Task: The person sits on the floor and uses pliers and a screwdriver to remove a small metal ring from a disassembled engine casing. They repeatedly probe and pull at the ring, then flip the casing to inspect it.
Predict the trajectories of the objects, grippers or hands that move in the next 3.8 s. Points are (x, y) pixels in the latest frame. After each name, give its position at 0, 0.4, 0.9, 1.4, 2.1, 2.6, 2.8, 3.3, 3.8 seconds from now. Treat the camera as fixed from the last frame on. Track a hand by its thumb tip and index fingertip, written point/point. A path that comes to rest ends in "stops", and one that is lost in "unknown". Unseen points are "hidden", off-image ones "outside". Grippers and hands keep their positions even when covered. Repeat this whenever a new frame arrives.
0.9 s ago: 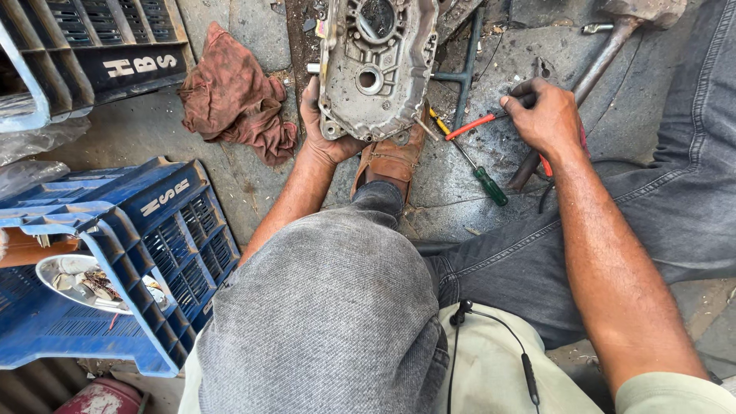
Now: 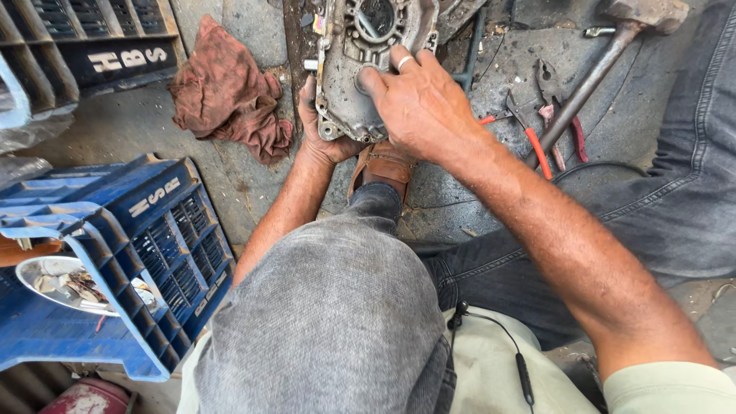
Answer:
grey metal engine casing: (370, 67) (367, 70) (369, 72) (368, 69) (375, 64) (390, 65) (384, 66) (413, 31) (433, 33)
left hand: (302, 81)/(362, 67) (303, 79)/(362, 67) (304, 80)/(364, 64) (304, 81)/(364, 67) (305, 76)/(366, 59) (332, 81)/(375, 68) (344, 92)/(373, 74) (410, 97)/outside (407, 107)/outside
right hand: (390, 105)/(373, 76) (398, 90)/(371, 63) (396, 65)/(375, 14) unknown

